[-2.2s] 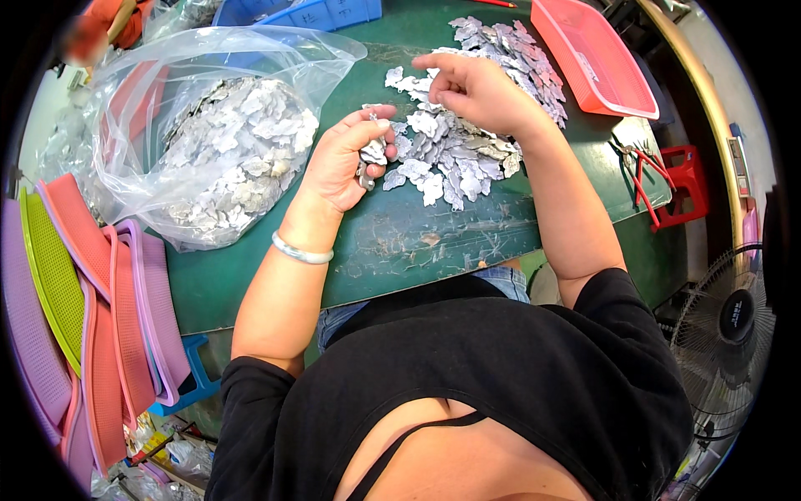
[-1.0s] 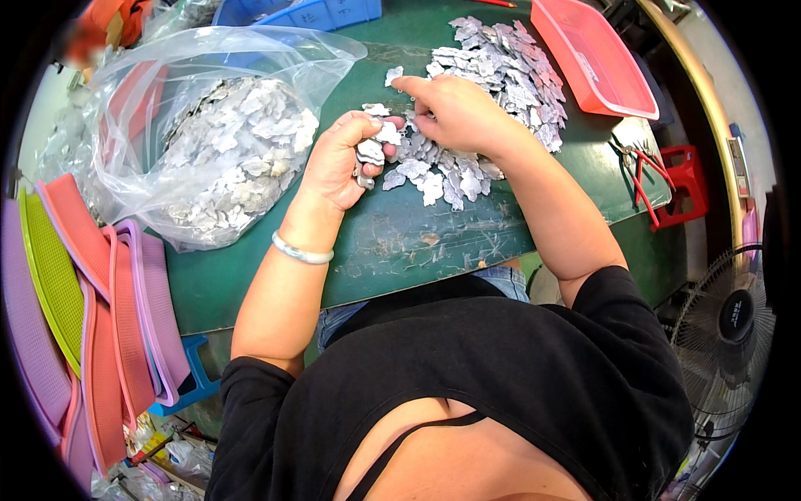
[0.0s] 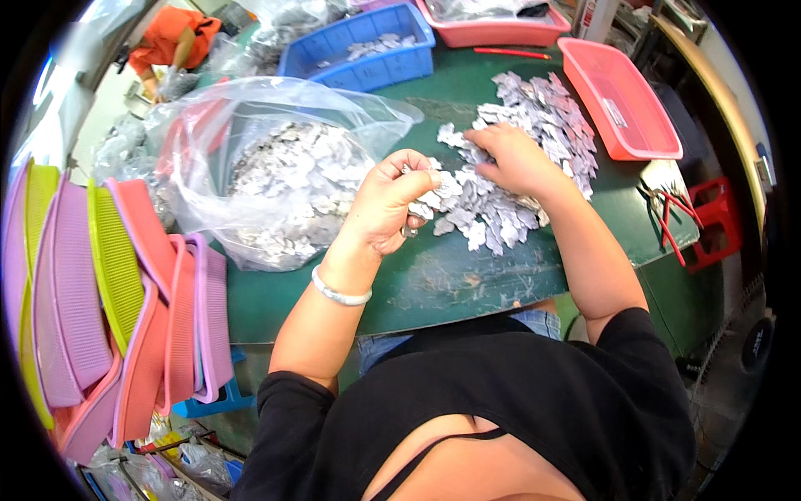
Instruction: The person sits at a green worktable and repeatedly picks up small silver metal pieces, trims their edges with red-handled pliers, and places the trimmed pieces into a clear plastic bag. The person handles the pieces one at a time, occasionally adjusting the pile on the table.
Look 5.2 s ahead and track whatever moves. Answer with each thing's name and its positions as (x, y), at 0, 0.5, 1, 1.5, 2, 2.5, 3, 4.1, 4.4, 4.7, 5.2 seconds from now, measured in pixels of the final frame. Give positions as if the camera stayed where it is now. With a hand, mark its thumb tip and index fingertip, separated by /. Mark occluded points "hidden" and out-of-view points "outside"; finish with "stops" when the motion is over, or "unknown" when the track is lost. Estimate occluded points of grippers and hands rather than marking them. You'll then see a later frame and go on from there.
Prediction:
handful of silver metal pieces: hidden hidden (452, 156) (439, 165) (447, 174) (439, 179) (439, 191) (443, 191) (434, 173) (437, 172) (442, 171)
left hand: (436, 173)/(426, 170) (265, 121)/(255, 117) (449, 165)/(449, 162) (433, 162)/(436, 163) (447, 168)/(446, 166) (434, 166)/(440, 163) (449, 168)/(448, 168) (450, 171)/(448, 172) (450, 170)/(445, 162) (457, 181)/(450, 166) (441, 157)/(445, 161)
right hand: (483, 166)/(470, 137) (483, 159)/(465, 121) (465, 171)/(446, 112) (482, 160)/(464, 129) (468, 159)/(458, 131) (485, 153)/(470, 129) (474, 156)/(463, 126) (479, 142)/(466, 121) (484, 149)/(469, 123) stops

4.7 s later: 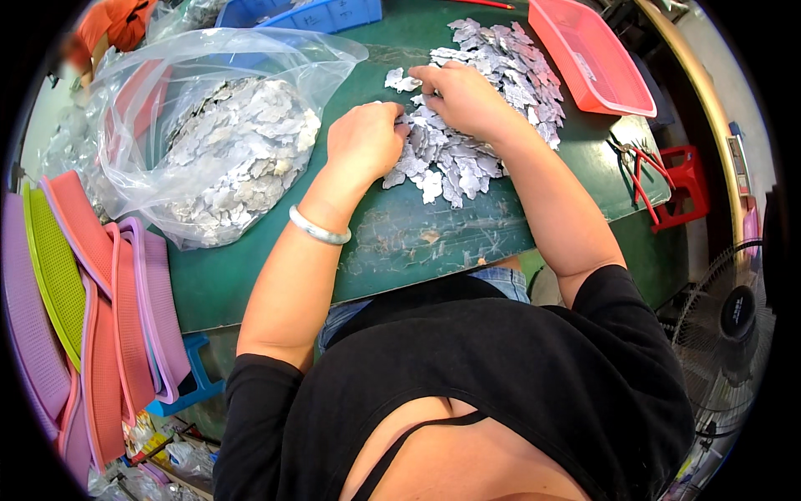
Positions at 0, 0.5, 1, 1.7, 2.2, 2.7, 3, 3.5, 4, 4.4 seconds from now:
handful of silver metal pieces: (384, 120) (389, 118) (378, 124) (388, 125) (368, 139) (384, 135) (389, 138) (377, 132) (382, 143) (392, 135)
left hand: (407, 129)/(399, 113) (389, 103)/(393, 108) (373, 102)/(385, 106) (385, 114)/(391, 102) (372, 100)/(386, 98) (402, 119)/(403, 115) (408, 122)/(406, 125) (375, 106)/(385, 110) (384, 111)/(396, 115) (392, 119)/(395, 114)
right hand: (434, 99)/(415, 72) (436, 97)/(414, 68) (427, 94)/(410, 62) (437, 101)/(411, 80) (449, 108)/(414, 76) (447, 110)/(421, 74) (437, 106)/(412, 71) (442, 115)/(411, 87) (429, 105)/(398, 68) (429, 119)/(400, 86)

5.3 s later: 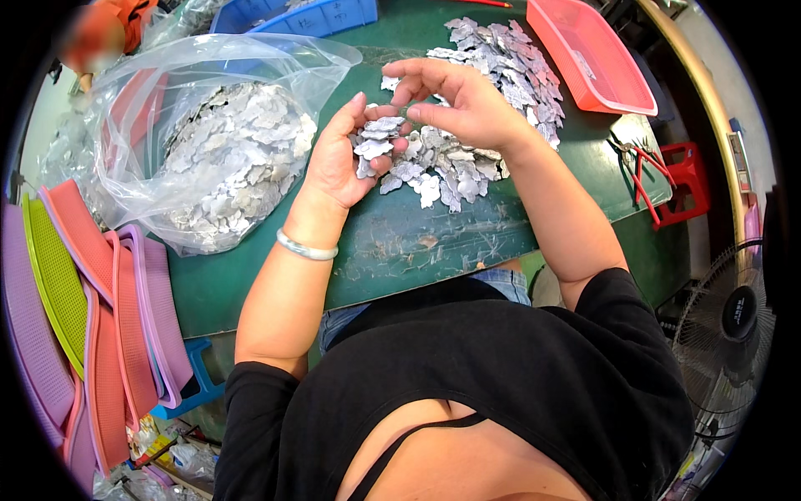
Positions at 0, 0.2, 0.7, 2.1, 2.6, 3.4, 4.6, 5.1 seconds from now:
handful of silver metal pieces: (374, 142) (375, 141) (367, 148) (343, 116) hidden hidden hidden hidden
handful of silver metal pieces: hidden hidden hidden hidden hidden (380, 131) (353, 149) (351, 143)
left hand: (357, 97)/(391, 112) (360, 98)/(389, 113) (374, 115)/(381, 109) (374, 118)/(371, 93) (227, 84)/(219, 72) (380, 115)/(383, 115) (360, 120)/(362, 112) (344, 120)/(350, 121)
right hand: (417, 113)/(389, 74) (423, 147)/(392, 111) (421, 133)/(393, 96) (432, 146)/(399, 118) (423, 123)/(396, 93) (414, 113)/(397, 85) (425, 139)/(395, 106) (408, 140)/(385, 102)

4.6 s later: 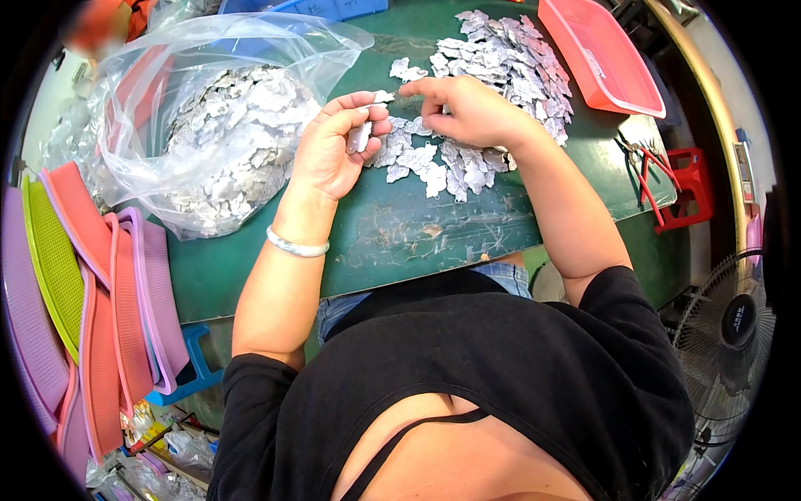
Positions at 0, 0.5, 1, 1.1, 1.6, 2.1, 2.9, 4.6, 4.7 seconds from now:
handful of silver metal pieces: (359, 135) (357, 129) (356, 151) (361, 155) (369, 146) (349, 141) (366, 155) (335, 148) (302, 126)
left hand: (367, 106)/(369, 98) (351, 105)/(357, 106) (369, 126)/(370, 124) (380, 134)/(381, 130) (378, 133)/(376, 134) (349, 118)/(358, 114) (385, 133)/(382, 135) (359, 118)/(359, 114) (325, 90)/(322, 83)
right hand: (432, 128)/(403, 94) (414, 128)/(393, 89) (421, 163)/(388, 121) (421, 155)/(388, 114) (409, 149)/(378, 97) (406, 143)/(373, 104) (402, 115)/(386, 84) (422, 100)/(399, 51) (426, 93)/(405, 43)

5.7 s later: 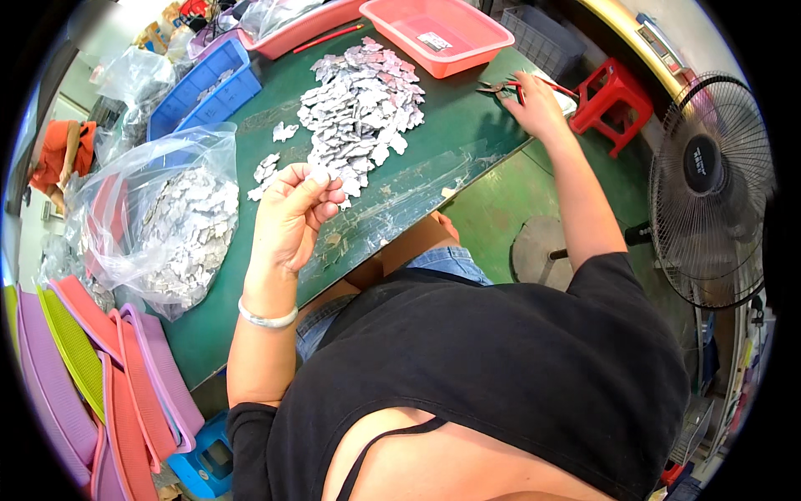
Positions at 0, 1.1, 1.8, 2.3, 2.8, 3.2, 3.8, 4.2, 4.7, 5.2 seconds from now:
red-handled pliers: (513, 94) (402, 134) (357, 196) (335, 214) (337, 216) (333, 214) (402, 138) (489, 104) (477, 118) (477, 118)
small silver metal piece: (319, 175) (345, 194) (280, 201) (278, 206) (282, 207) (280, 204) (268, 209) (266, 205) (284, 197) (325, 205)
left hand: (318, 173)/(318, 173) (338, 192)/(343, 193) (285, 198)/(286, 192) (283, 203)/(281, 194) (289, 203)/(285, 197) (288, 200)/(284, 194) (272, 202)/(273, 195) (267, 198)/(267, 193) (289, 200)/(280, 192) (319, 221)/(310, 207)
right hand: (504, 100)/(512, 74) (440, 122)/(446, 163) (374, 216)/(382, 210) (356, 232)/(380, 227) (354, 229)/(368, 222) (354, 222)/(362, 215) (412, 155)/(423, 134) (485, 117)/(498, 99) (405, 150)/(401, 133) (323, 189)/(311, 169)

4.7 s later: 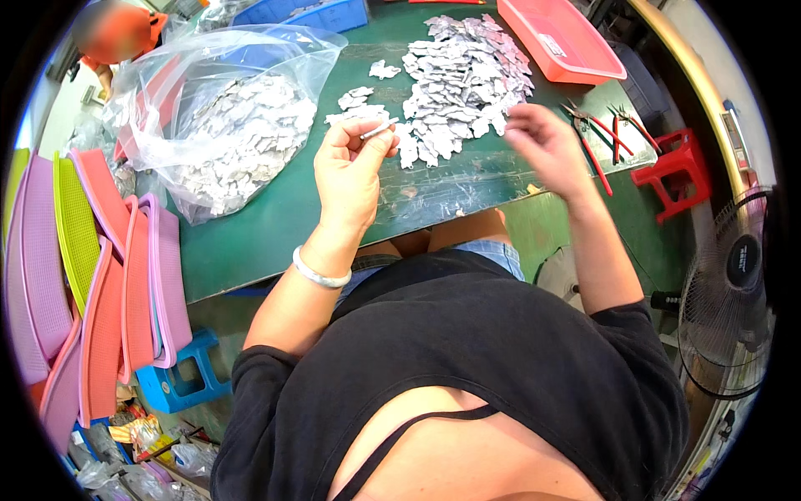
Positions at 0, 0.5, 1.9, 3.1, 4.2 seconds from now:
red-handled pliers: (591, 134) (591, 134) (594, 133) (460, 185) (464, 186)
small silver metal piece: (379, 129) (421, 153) (407, 152) (415, 152) (419, 154)
left hand: (384, 135)/(377, 123) (408, 167)/(404, 150) (405, 159)/(410, 162) (417, 156)/(430, 161) (424, 161)/(432, 177)
right hand: (510, 134)/(509, 116) (427, 137)/(418, 112) (583, 151)/(605, 113) (465, 210)/(465, 172) (467, 208)/(458, 182)

